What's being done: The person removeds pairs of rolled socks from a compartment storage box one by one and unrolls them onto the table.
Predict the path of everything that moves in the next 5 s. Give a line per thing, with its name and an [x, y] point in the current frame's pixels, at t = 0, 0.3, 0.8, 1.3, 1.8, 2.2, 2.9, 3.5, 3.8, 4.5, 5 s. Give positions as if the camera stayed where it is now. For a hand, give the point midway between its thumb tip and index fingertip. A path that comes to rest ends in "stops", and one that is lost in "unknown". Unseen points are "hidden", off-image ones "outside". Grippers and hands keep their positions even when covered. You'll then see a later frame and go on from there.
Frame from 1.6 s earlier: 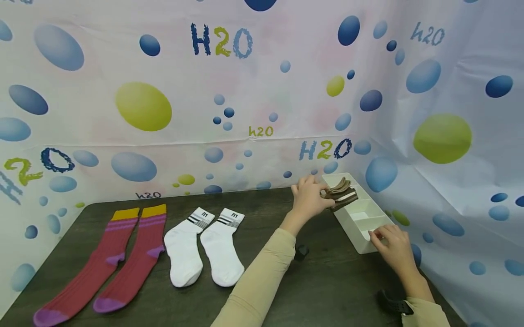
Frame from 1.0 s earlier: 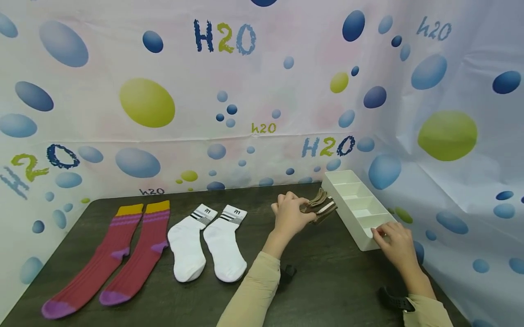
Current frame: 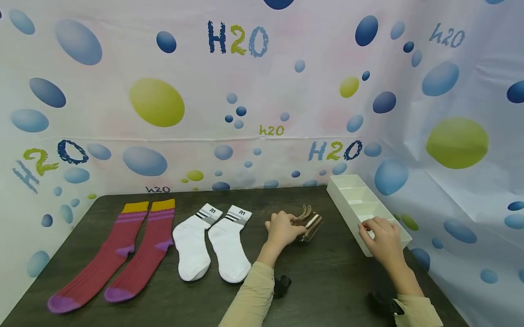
brown striped sock: [309, 224] [304, 225] [296, 227] [290, 227] [291, 227] [294, 227] [289, 235] [284, 240] stops
brown striped sock: [309, 224] [304, 225] [296, 227] [290, 227] [291, 227] [294, 227] [289, 235] [284, 240] stops
left hand: [302, 226] [298, 227] [289, 230] [281, 225] [282, 230] [284, 236] [293, 260] [294, 279] [292, 281] [289, 287] [288, 286]
right hand: [362, 228] [345, 224] [312, 220] [300, 225] [297, 223] [300, 221] [292, 228] [285, 233] [279, 231] [277, 221] [274, 214]

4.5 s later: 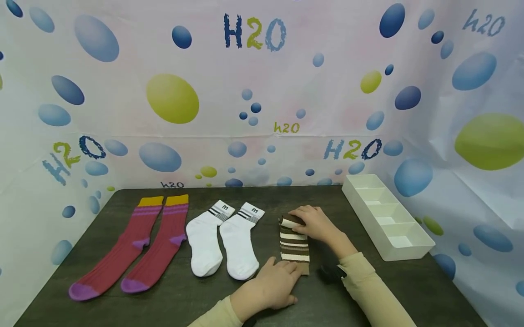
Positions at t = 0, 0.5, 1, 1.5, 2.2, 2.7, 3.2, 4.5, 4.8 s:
brown striped sock: [294, 243] [294, 239] [293, 235] [293, 232] [292, 231] [292, 228] [292, 229] [303, 231] [310, 237]
brown striped sock: [294, 243] [294, 239] [293, 235] [293, 232] [292, 231] [292, 228] [292, 229] [303, 231] [310, 237]
left hand: [300, 289] [300, 289] [298, 291] [298, 291] [297, 291] [297, 290] [298, 291] [287, 282] [283, 279]
right hand: [290, 221] [287, 213] [285, 204] [284, 198] [285, 205] [278, 198] [278, 200] [312, 206] [329, 216]

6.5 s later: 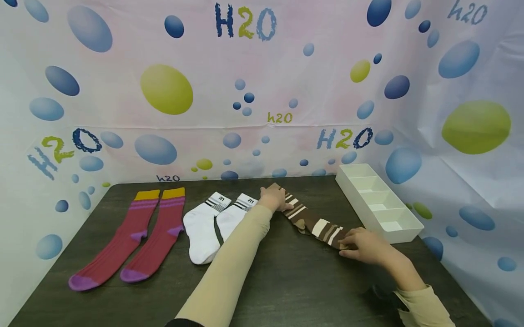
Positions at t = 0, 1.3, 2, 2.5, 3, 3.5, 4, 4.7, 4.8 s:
brown striped sock: [309, 222] [284, 225] [281, 224] [281, 225] [281, 225] [281, 225] [280, 221] [282, 217] [284, 214]
brown striped sock: [309, 222] [285, 225] [281, 223] hidden hidden hidden [285, 231] stops
left hand: [288, 199] [281, 199] [283, 198] [278, 192] [279, 192] [280, 190] [285, 178] [287, 171] [288, 168]
right hand: [339, 252] [290, 280] [286, 270] [291, 257] [291, 268] [292, 265] [291, 258] [294, 247] [297, 244]

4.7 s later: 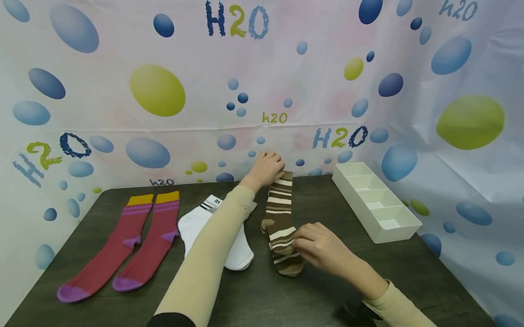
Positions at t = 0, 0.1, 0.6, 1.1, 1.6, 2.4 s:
brown striped sock: [279, 218] [281, 216] [298, 210] [310, 214] [311, 222] [313, 225]
left hand: [283, 171] [284, 168] [294, 166] [306, 173] [307, 180] [303, 198]
right hand: [292, 249] [295, 246] [320, 241] [337, 245] [337, 257] [332, 257]

